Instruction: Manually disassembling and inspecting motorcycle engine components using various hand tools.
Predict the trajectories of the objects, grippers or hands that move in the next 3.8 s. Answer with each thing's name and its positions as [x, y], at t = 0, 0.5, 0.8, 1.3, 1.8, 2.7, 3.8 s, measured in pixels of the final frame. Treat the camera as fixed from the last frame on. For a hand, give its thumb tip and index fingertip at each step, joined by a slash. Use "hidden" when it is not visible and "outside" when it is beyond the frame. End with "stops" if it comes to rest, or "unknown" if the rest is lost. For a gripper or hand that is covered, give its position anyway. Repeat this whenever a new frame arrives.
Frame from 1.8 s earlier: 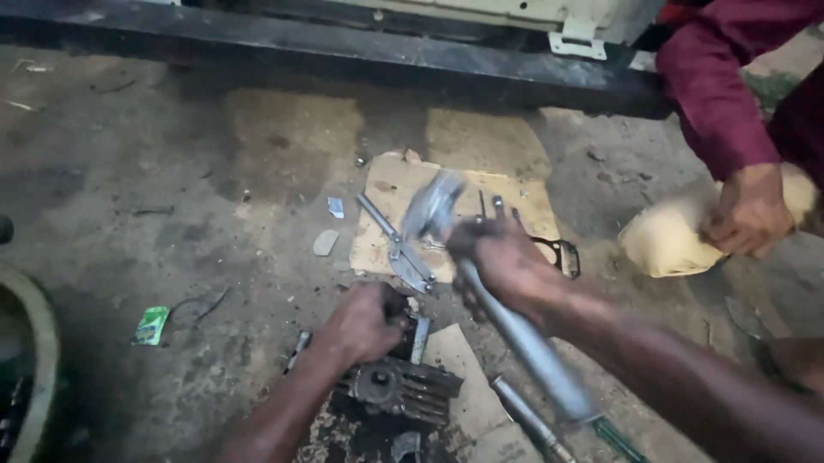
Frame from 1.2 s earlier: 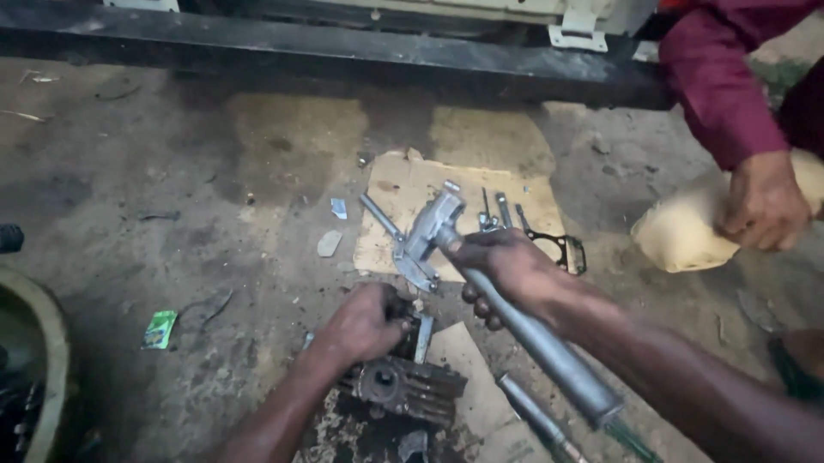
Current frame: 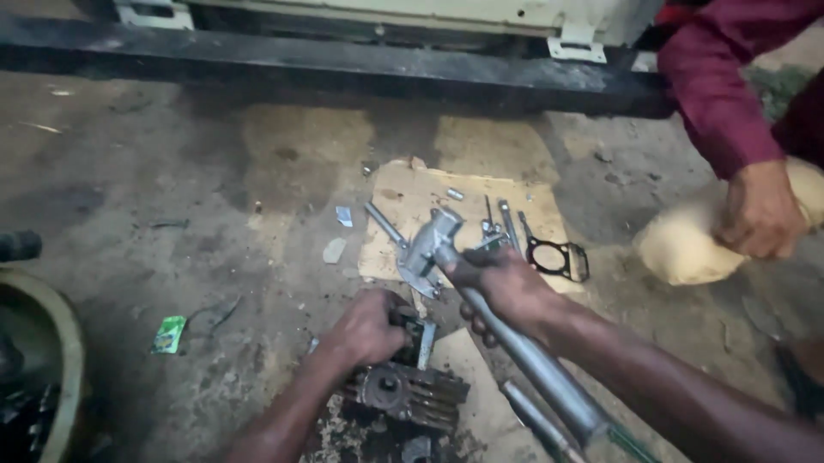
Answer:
steel hammer: [500, 322] [502, 341] [508, 339] [515, 347] [513, 367] [518, 336] [556, 415]
finned engine cylinder head: [402, 379] [406, 382] [405, 380] [404, 388] [406, 391] [409, 391] [393, 346]
left hand: [397, 336]/[397, 319] [402, 340]/[395, 323] [402, 336]/[389, 315] [405, 348]/[399, 327] [402, 349]/[392, 326] [404, 354]/[392, 326] [380, 290]/[358, 298]
right hand: [452, 279]/[446, 283] [442, 289]/[447, 290] [446, 287]/[449, 286] [448, 291]/[448, 298] [445, 299]/[441, 301] [452, 277]/[451, 274] [407, 393]/[409, 392]

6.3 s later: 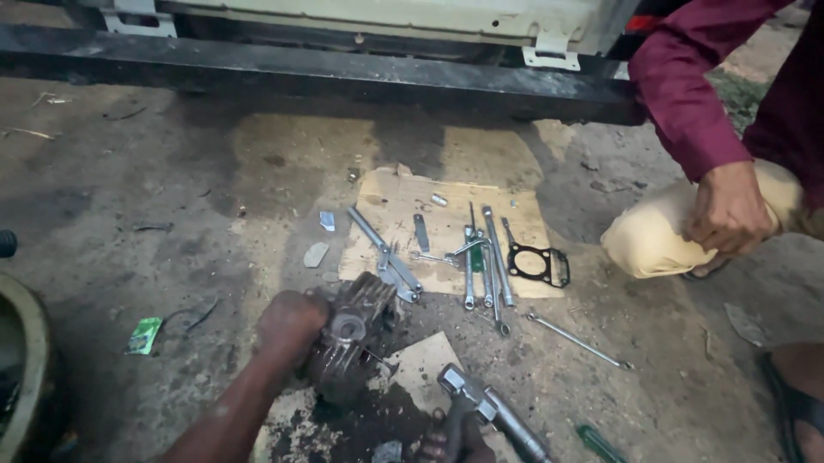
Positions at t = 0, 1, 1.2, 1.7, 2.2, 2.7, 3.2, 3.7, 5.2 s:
steel hammer: [458, 418] [429, 403] [414, 389] [418, 389] [410, 394] [421, 397] [453, 392] [514, 418] [514, 418]
finned engine cylinder head: [350, 334] [332, 331] [336, 327] [336, 327] [336, 329] [335, 329] [323, 322] [326, 325] [356, 383]
dark engine valve: [379, 359] [379, 359] [379, 359] [379, 359] [379, 359] [379, 359] [379, 359] [344, 326] [263, 297]
left hand: [318, 293]/[309, 314] [292, 312]/[282, 322] [291, 320]/[284, 314] [287, 297]/[278, 310] [281, 296]/[239, 319] [268, 296]/[248, 320] [261, 267]/[253, 311] [341, 289]/[303, 319] [386, 308]/[328, 336]
right hand: [470, 410]/[437, 416] [438, 378]/[416, 397] [439, 362]/[417, 379] [428, 368]/[406, 387] [418, 365]/[396, 386] [430, 366]/[410, 388] [453, 370]/[443, 386] [357, 323]/[367, 308] [363, 355]/[356, 390]

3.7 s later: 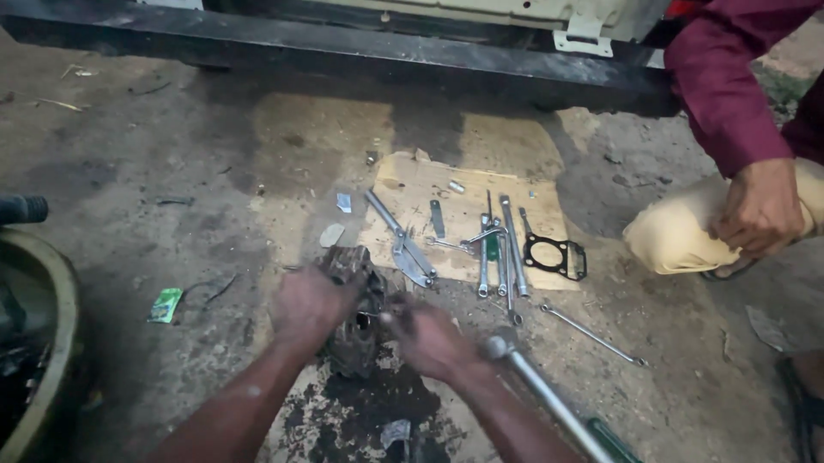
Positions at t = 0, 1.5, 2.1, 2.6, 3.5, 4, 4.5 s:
finned engine cylinder head: [350, 313] [378, 372] [375, 359] [372, 354] [373, 357] [375, 362] [365, 371]
dirty grey rag: [397, 439] [397, 439] [397, 439] [381, 418] [356, 385] [359, 396] [349, 398]
dark engine valve: [373, 315] [292, 285] stops
left hand: [367, 279]/[328, 305] [411, 300]/[352, 324] [408, 295]/[348, 300] [399, 290]/[341, 302] [399, 299]/[339, 313] [404, 301]/[346, 321] [408, 311]/[348, 310]
right hand: [381, 313]/[391, 299] [384, 345]/[376, 379] [372, 344]/[391, 373] unknown

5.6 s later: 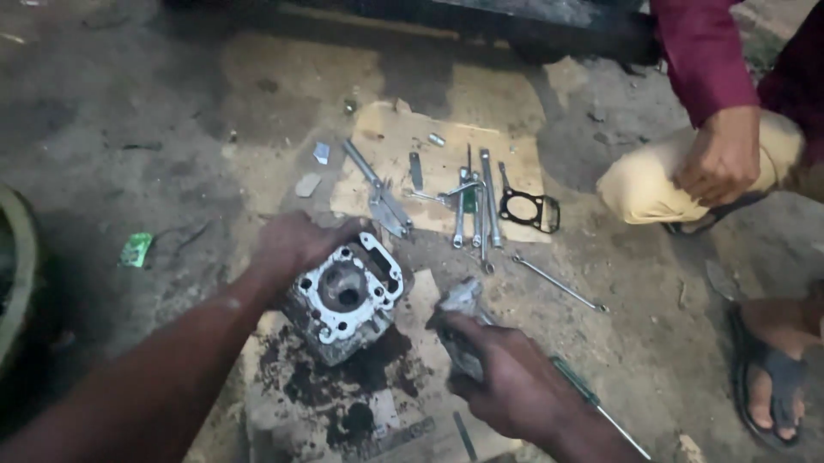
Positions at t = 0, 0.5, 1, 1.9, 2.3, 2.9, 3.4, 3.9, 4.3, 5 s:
finned engine cylinder head: [345, 293] [340, 290] [332, 289] [344, 292] [346, 296] [347, 296] [373, 266] [358, 309] stops
dirty grey rag: [461, 345] [478, 346] [492, 293] [346, 351] [377, 327] [478, 242] [541, 280] [498, 206] [394, 204] [339, 208]
left hand: [361, 224]/[306, 246] [355, 220]/[296, 229] [345, 220]/[296, 225] [372, 227]/[312, 253] [376, 227]/[317, 246] [368, 229]/[313, 258] [382, 296]/[358, 261] [356, 164]/[378, 191] [315, 146]/[400, 182] [328, 157]/[384, 184]
right hand: [451, 380]/[445, 336] [490, 342]/[483, 313] [503, 261]/[490, 257] [368, 325]/[359, 317] [394, 286]/[405, 278] [503, 221]/[488, 213] [556, 267]/[544, 264] [517, 199]/[508, 176] [388, 194]/[405, 187] [350, 197]/[365, 185]

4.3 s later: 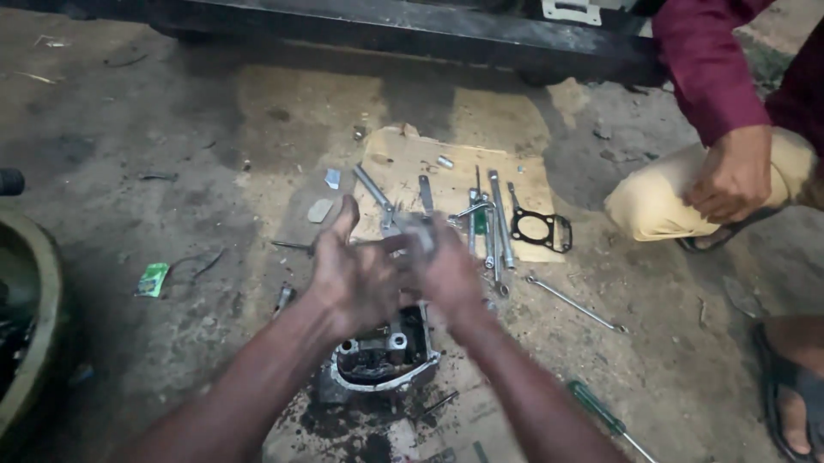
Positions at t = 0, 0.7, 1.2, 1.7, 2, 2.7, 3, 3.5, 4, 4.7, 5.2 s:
dirty grey rag: [412, 244] [360, 251] [406, 249] [458, 263] [377, 270] [371, 259] [363, 257] [395, 296] [292, 310] [286, 371] [295, 345]
left hand: [337, 194]/[418, 224] [348, 203]/[402, 225] [357, 236]/[409, 255] [271, 211]/[380, 225] [336, 207]/[393, 241] [369, 216]/[391, 229] [359, 203]/[382, 226] [388, 245]/[409, 260] [317, 282]/[321, 278] [330, 360]/[320, 350] [328, 327]/[322, 332]
right hand: [406, 235]/[422, 226] [369, 240]/[383, 226] [385, 250]/[404, 252] [440, 267]/[444, 245] [395, 291]/[384, 262] [384, 265]/[374, 231] [375, 294]/[366, 235] [369, 298]/[382, 228] [449, 333]/[444, 321] [480, 371]/[478, 362] [461, 370]/[451, 365]

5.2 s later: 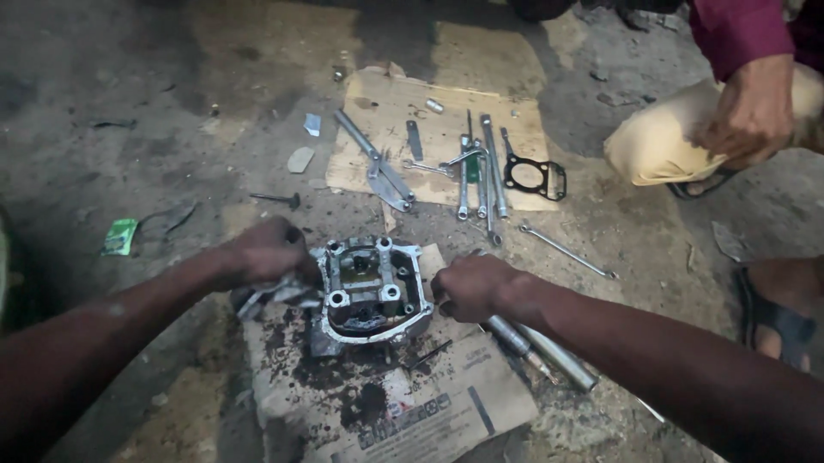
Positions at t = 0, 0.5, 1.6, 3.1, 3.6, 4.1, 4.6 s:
dirty grey rag: [277, 293] [249, 254] [326, 347] [362, 258] [403, 228] [413, 215] [339, 300]
left hand: [311, 273]/[305, 278] [273, 223]/[272, 230] [321, 375]/[326, 358] [341, 273]/[367, 257] [393, 253]/[393, 218] [405, 176]/[419, 192] [273, 152]/[281, 162]
right hand: [453, 310]/[442, 305] [458, 324]/[454, 310] [451, 322]/[445, 311] [470, 298]/[469, 290] [466, 287]/[465, 281] [409, 229]/[415, 179] [372, 319]/[348, 302]

